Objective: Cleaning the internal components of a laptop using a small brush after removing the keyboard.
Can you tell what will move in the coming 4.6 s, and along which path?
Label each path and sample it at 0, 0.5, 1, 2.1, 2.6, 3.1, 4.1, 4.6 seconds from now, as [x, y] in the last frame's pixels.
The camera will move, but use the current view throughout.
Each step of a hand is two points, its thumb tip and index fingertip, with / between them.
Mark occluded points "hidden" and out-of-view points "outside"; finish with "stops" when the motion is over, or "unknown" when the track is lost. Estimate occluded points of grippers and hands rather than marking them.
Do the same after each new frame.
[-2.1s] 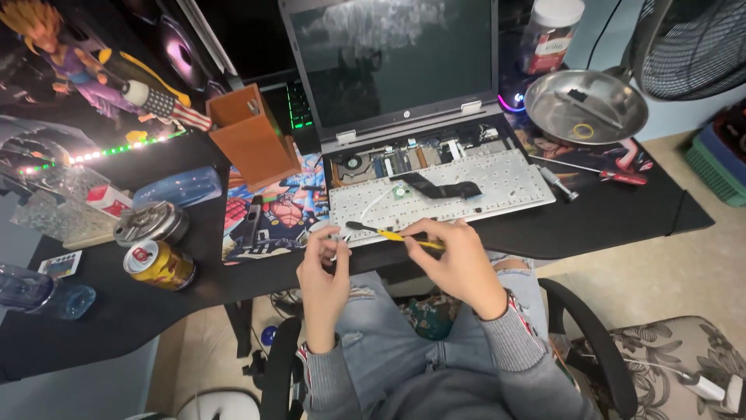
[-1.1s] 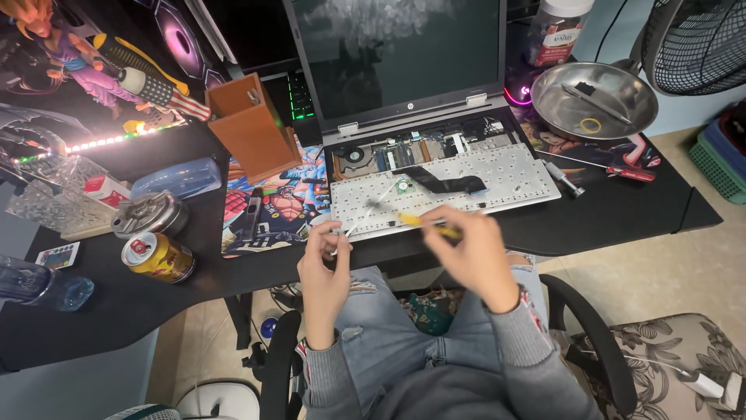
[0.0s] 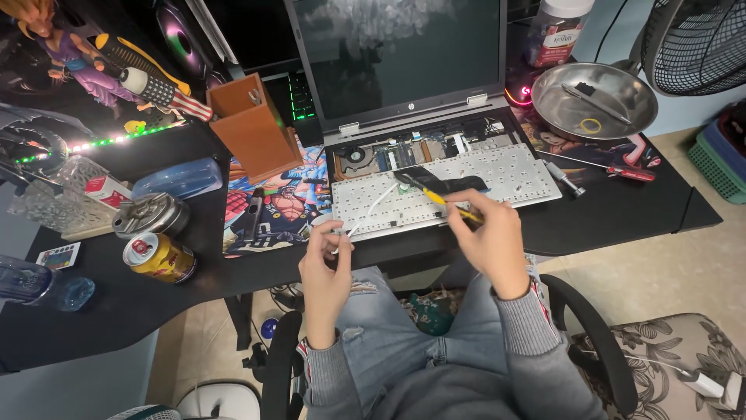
small yellow-handled brush: [436, 198] [431, 207] [425, 224] [392, 228] [367, 216] [379, 205] [397, 229] [411, 230]
left hand: [344, 240]/[345, 227] [343, 239]/[344, 227] [330, 236]/[343, 230] [332, 238]/[333, 216] [344, 239]/[332, 207] stops
right hand: [451, 211]/[445, 206] [443, 220]/[435, 212] [439, 230]/[432, 225] [404, 234]/[397, 229] [375, 226]/[368, 219] [392, 216]/[385, 211] [417, 235]/[403, 231] [427, 233]/[417, 230]

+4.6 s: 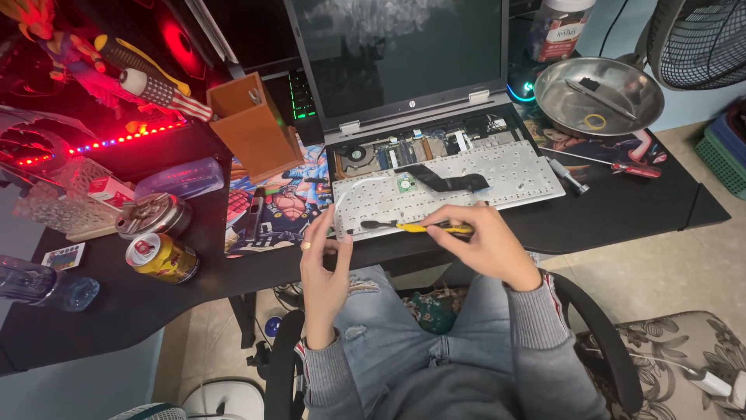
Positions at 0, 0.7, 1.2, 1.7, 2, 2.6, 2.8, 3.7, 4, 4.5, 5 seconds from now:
small yellow-handled brush: [413, 229] [433, 206] [426, 203] [424, 195] [414, 197] [454, 185] [452, 193] [482, 199] [494, 201] [509, 201] [509, 200]
left hand: [347, 237]/[333, 207] [348, 238]/[335, 208] [347, 235]/[340, 210] [350, 236]/[353, 217] [350, 236]/[354, 218] [349, 237]/[354, 218] [349, 237]/[354, 218] [348, 237]/[354, 219] [349, 237]/[355, 218] [348, 235]/[354, 221] [480, 222]/[477, 193]
right hand: [429, 232]/[419, 228] [447, 216]/[435, 206] [441, 214]/[430, 207] [438, 205]/[429, 198] [429, 208]/[421, 201] [467, 201]/[459, 197] [469, 204]/[460, 198] [502, 208]/[493, 200] [512, 210]/[501, 200] [526, 208]/[518, 206] [523, 206]/[517, 208]

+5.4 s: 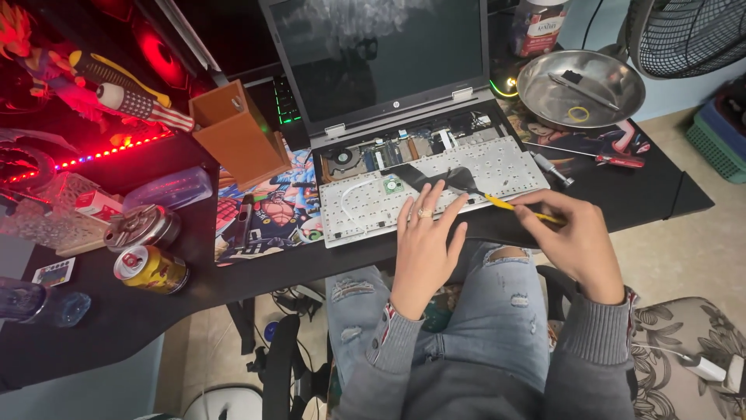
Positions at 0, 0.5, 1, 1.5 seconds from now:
small yellow-handled brush: [500, 203] [506, 205] [496, 198] [522, 176]
left hand: [464, 221]/[467, 196] [463, 223]/[466, 197] [463, 224]/[467, 197] [461, 220]/[447, 187]
right hand: [517, 208]/[509, 206] [523, 211]/[516, 209] [513, 208]/[505, 199] [540, 187]/[533, 186]

